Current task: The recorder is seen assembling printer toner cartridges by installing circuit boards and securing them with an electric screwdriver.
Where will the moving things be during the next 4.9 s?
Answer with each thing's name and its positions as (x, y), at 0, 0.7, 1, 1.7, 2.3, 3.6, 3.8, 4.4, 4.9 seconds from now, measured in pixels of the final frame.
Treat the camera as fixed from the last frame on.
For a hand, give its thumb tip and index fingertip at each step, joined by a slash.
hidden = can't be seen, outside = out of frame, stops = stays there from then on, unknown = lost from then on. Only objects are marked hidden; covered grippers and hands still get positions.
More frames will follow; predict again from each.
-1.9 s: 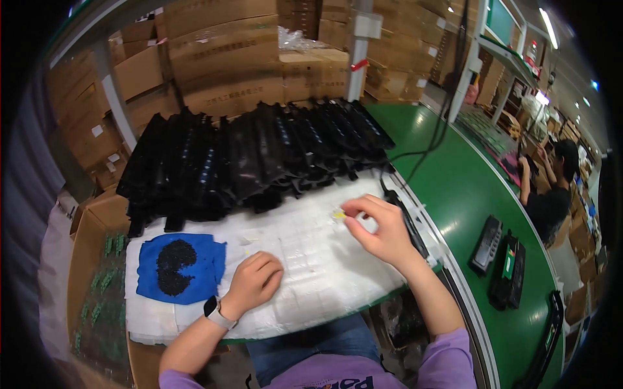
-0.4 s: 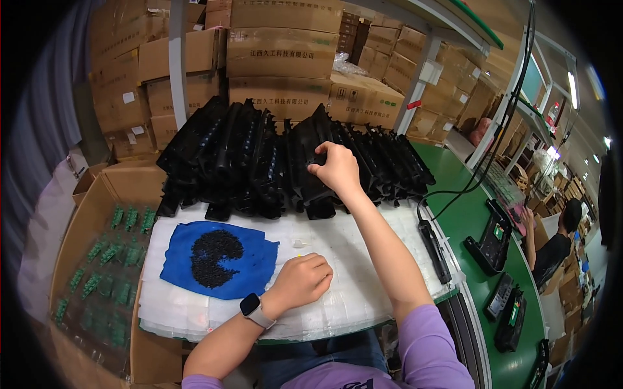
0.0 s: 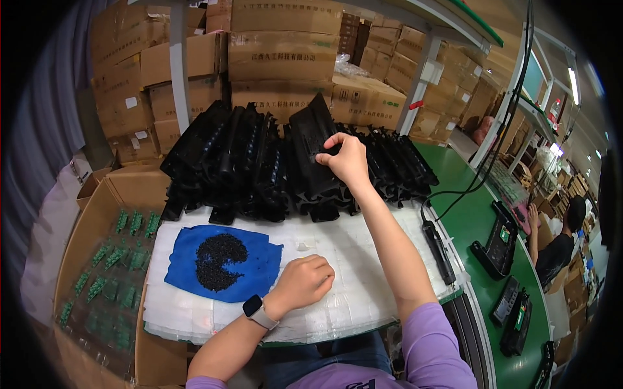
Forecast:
black plastic panel with blue buttons: (314, 146) (362, 261) (361, 275) (363, 247) (416, 221) (416, 221) (399, 222) (361, 231) (352, 232)
black plastic panel with blue buttons: hidden hidden hidden (369, 275) (416, 239) (416, 239) (400, 242) (363, 256) (353, 256)
black plastic panel with blue buttons: hidden hidden hidden hidden (267, 152) (358, 288) (362, 285) (357, 288) (356, 283)
left hand: (330, 278)/(329, 278) (331, 282)/(345, 275) (336, 295)/(342, 292) (346, 295)/(345, 257) (264, 168)/(246, 167) (317, 276)/(312, 275) (332, 281)/(325, 253) (330, 276)/(324, 249) (303, 182)/(295, 179)
right hand: (321, 158)/(332, 149) (399, 294)/(400, 290) (395, 300)/(395, 295) (388, 258)/(387, 253) (437, 327)/(438, 326) (408, 264)/(408, 244) (388, 286)/(391, 255) (381, 265)/(384, 240) (413, 362)/(411, 363)

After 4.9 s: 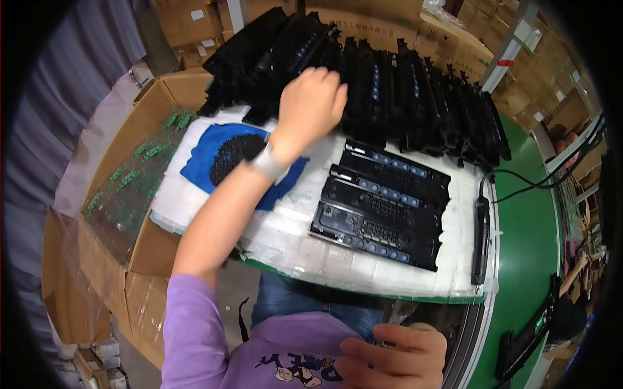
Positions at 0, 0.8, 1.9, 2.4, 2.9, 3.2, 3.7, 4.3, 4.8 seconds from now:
black plastic panel with blue buttons: hidden (339, 69) (361, 262) (369, 266) stops
stack of green circuit boards: hidden hidden hidden (126, 226) (133, 181) (135, 177) (161, 153) (144, 155) (138, 147)
left hand: (340, 93)/(333, 88) (347, 42)/(339, 39) (277, 234)/(277, 232) (127, 224)/(118, 223) (131, 187)/(129, 176) (128, 184)/(127, 173) (155, 164)/(155, 157) (140, 165)/(137, 155) (132, 160)/(126, 150)
right hand: (359, 369)/(356, 370) (413, 326)/(417, 319) (379, 290)/(389, 266) (264, 284)/(254, 270) (226, 252)/(222, 226) (225, 247)/(224, 228) (215, 251)/(217, 231) (210, 244)/(215, 231) (209, 237)/(209, 224)

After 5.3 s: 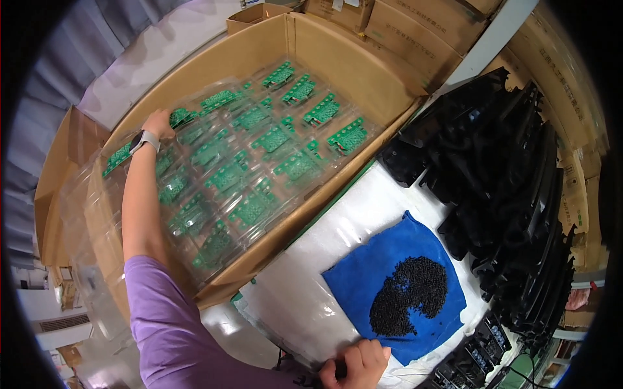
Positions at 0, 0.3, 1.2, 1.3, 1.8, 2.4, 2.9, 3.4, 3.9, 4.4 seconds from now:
stack of green circuit boards: (181, 119) (179, 121) (223, 96) (226, 95) (221, 83) (128, 146) (115, 133) (122, 110) (297, 365) outside
left hand: (168, 134)/(167, 112) (167, 141)/(167, 120) (219, 109)/(209, 96) (222, 108)/(212, 98) (215, 100)/(203, 91) (121, 169)/(119, 146) (132, 138)/(136, 124) (143, 93)/(140, 85) (285, 388)/(313, 336) outside
right hand: (334, 362)/(341, 352) (334, 363)/(340, 353) (335, 362)/(340, 357) (337, 361)/(341, 355) (337, 361)/(343, 360) (333, 360)/(339, 361) (322, 350)/(334, 345) (322, 340)/(329, 337) outside outside

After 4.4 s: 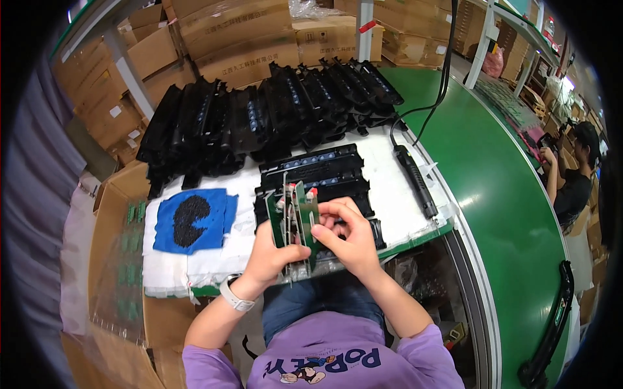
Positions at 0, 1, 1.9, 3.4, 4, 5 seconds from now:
black plastic panel with blue buttons: (326, 190) (326, 190) (326, 190) (313, 192) stops
black plastic panel with blue buttons: (336, 207) (336, 207) (336, 207) (336, 207) (336, 207) (313, 228)
black plastic panel with blue buttons: (331, 243) (331, 243) (331, 243) (331, 243) (331, 243) (315, 261)
stack of green circuit boards: (290, 222) (246, 185) (249, 186) (242, 182) stops
green circuit board with white label: (309, 222) (302, 157) (305, 156) (299, 160) stops
left hand: (304, 250)/(310, 219) (246, 190)/(271, 178) (248, 193)/(274, 184) (246, 185)/(266, 173) (247, 186)/(263, 170) (245, 184)/(259, 168)
right hand: (315, 230)/(316, 211) (328, 169)/(319, 158) (321, 178)/(317, 166) (325, 209)/(313, 192) (325, 206)/(312, 194) (327, 267)/(312, 238)

